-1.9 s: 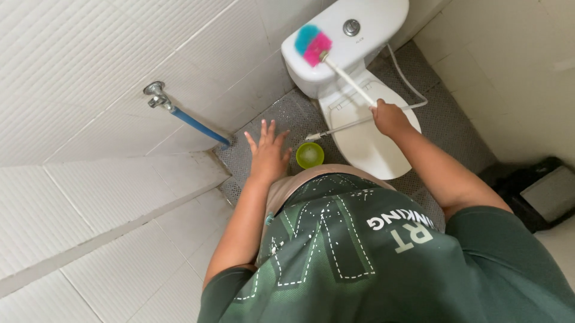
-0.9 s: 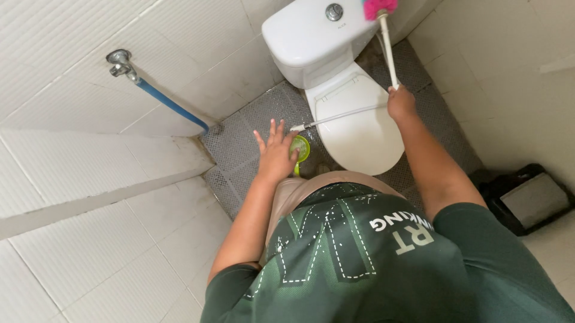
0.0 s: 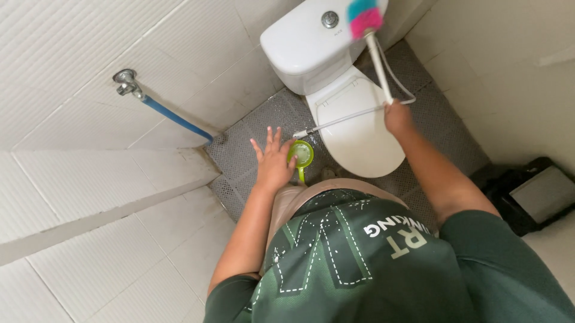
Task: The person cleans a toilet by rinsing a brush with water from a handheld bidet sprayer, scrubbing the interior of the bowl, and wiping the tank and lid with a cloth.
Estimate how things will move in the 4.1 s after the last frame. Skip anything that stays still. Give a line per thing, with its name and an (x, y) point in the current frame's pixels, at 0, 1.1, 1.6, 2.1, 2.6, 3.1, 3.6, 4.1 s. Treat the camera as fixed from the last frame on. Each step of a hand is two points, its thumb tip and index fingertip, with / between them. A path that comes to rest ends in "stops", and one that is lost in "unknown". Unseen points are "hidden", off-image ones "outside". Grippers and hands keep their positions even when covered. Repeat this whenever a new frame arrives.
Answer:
toilet brush with pink and blue bristles and white handle: (374, 49) (366, 49) (379, 44) (336, 71) (341, 76) (368, 61) (376, 47) (367, 43)
left hand: (296, 158)/(294, 139) (298, 154)/(297, 135) (300, 149)/(298, 123) (300, 149)/(297, 118) (293, 146)/(291, 117) (280, 145)/(280, 119) (258, 149)/(259, 125) (254, 153)/(255, 131)
right hand: (384, 106)/(389, 108) (379, 102)/(385, 105) (379, 102)/(384, 105) (368, 114)/(376, 115) (376, 114)/(385, 116) (384, 109)/(390, 114) (373, 102)/(378, 109) (367, 96)/(371, 102)

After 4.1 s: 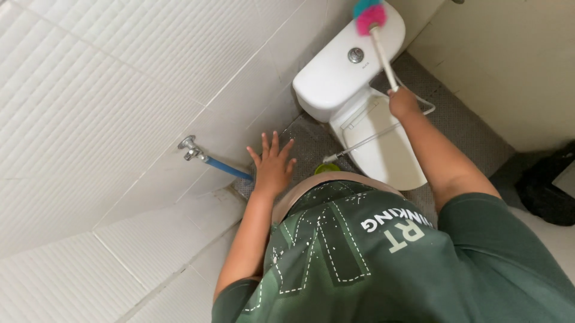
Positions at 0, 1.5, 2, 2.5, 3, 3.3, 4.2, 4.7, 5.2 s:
toilet brush with pink and blue bristles and white handle: (379, 46) (345, 64) (355, 48) (374, 38) (386, 32) (322, 82) (321, 86) (338, 98) (324, 83)
left hand: (294, 162)/(292, 141) (315, 155)/(312, 137) (313, 154)/(309, 136) (314, 156)/(310, 138) (313, 155)/(309, 137) (313, 156)/(308, 138) (312, 162)/(307, 143) (313, 161)/(307, 142) (319, 157)/(312, 139)
right hand: (386, 94)/(391, 99) (377, 93)/(383, 95) (382, 87)/(385, 91) (385, 80)/(387, 83) (388, 72)/(391, 78) (365, 102)/(373, 103) (359, 110)/(366, 110) (368, 129)/(374, 127) (359, 118)/(365, 116)

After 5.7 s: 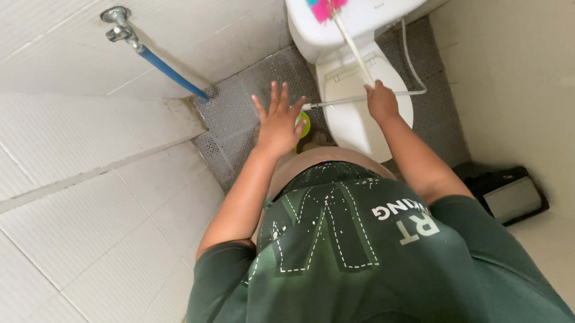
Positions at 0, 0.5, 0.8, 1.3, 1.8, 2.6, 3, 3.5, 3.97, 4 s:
toilet brush with pink and blue bristles and white handle: (344, 32) (362, 14) (379, 45) (350, 38) (368, 19) (379, 29) (367, 38) (349, 57) (349, 55) (357, 48)
left hand: (305, 122)/(303, 99) (314, 124)/(313, 100) (313, 122)/(311, 99) (311, 122)/(312, 99) (310, 114)/(312, 93) (311, 107)/(314, 87) (318, 100)/(322, 80) (318, 102)/(321, 81) (318, 104)/(322, 75) (317, 104)/(322, 75)
right hand: (368, 88)/(376, 90) (376, 75)/(383, 79) (386, 97)/(393, 98) (378, 85)/(386, 87) (387, 68)/(390, 75) (387, 86)/(393, 89) (380, 91)/(385, 96) (375, 99)/(381, 101) (377, 97)/(384, 96) (382, 94)/(388, 94)

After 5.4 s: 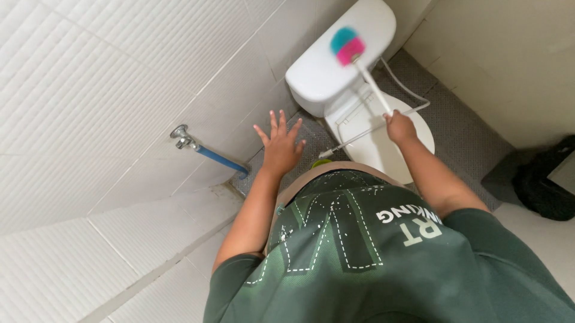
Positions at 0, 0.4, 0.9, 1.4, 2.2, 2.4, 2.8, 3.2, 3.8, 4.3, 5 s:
toilet brush with pink and blue bristles and white handle: (365, 73) (358, 83) (377, 49) (392, 26) (352, 70) (376, 52) (392, 53) (381, 65) (354, 66) (333, 72) (323, 98)
left hand: (303, 143)/(299, 121) (305, 150)/(301, 128) (314, 148)/(310, 127) (317, 147)/(309, 125) (322, 148)/(315, 126) (325, 147)/(318, 125) (329, 147)/(323, 125) (331, 151)/(324, 130) (328, 155)/(320, 134) (311, 146)/(303, 124) (298, 144)/(293, 117)
right hand: (385, 114)/(391, 119) (385, 115)/(393, 120) (392, 90)/(398, 96) (394, 70)/(396, 76) (387, 99)/(393, 101) (394, 92)/(399, 96) (409, 95)/(412, 90) (418, 92)/(422, 93) (385, 101)/(388, 101) (366, 105)/(370, 105) (358, 129)/(363, 130)

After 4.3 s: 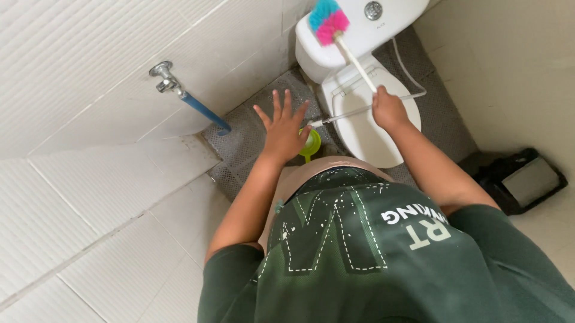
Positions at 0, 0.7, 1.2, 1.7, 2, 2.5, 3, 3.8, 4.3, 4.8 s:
toilet brush with pink and blue bristles and white handle: (348, 52) (331, 78) (355, 86) (368, 77) (358, 35) (379, 29) (402, 25) (410, 7) outside (418, 15)
left hand: (309, 129)/(306, 103) (296, 124)/(296, 93) (287, 122)/(288, 94) (285, 118)/(286, 91) (289, 115)/(290, 88) (304, 119)/(303, 93) (318, 125)/(318, 100) stops
right hand: (375, 96)/(378, 96) (361, 120)/(366, 122) (372, 129)/(377, 132) (376, 119)/(380, 122) (369, 87)/(372, 91) (385, 81)/(388, 82) (397, 84)/(400, 84) (405, 62)/(405, 65) (416, 34)/(411, 43) (412, 52)/(410, 60)

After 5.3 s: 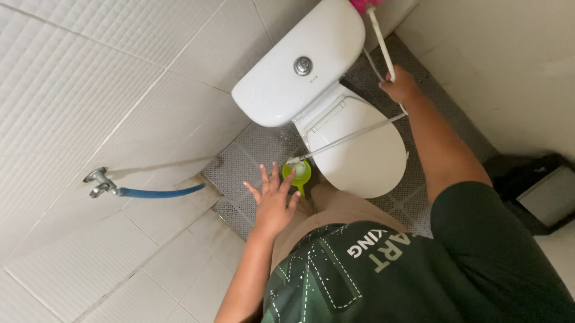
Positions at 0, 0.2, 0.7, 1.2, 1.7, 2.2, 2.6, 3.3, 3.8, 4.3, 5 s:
toilet brush with pink and blue bristles and white handle: (378, 34) (380, 36) (381, 36) (371, 35) (366, 85) (339, 112) (331, 102) (302, 146) (313, 166) (315, 146) (302, 187)
left hand: (298, 195)/(293, 171) (297, 193)/(291, 170) (298, 191)/(292, 167) (296, 191)/(289, 168) (285, 196)/(282, 173) (255, 215)/(252, 191) (253, 220)/(251, 196) (245, 236)/(246, 212) (242, 240)/(240, 217) (250, 247)/(241, 224) (261, 246)/(256, 224)
right hand: (379, 87)/(388, 82) (385, 96)/(394, 88) (386, 96)/(395, 87) (371, 89)/(376, 86) (354, 130)/(355, 126) (320, 158)/(323, 150) (309, 148)/(313, 143) (294, 179)/(293, 172) (334, 202)/(335, 198) (340, 177)/(341, 176) (333, 208)/(332, 203)

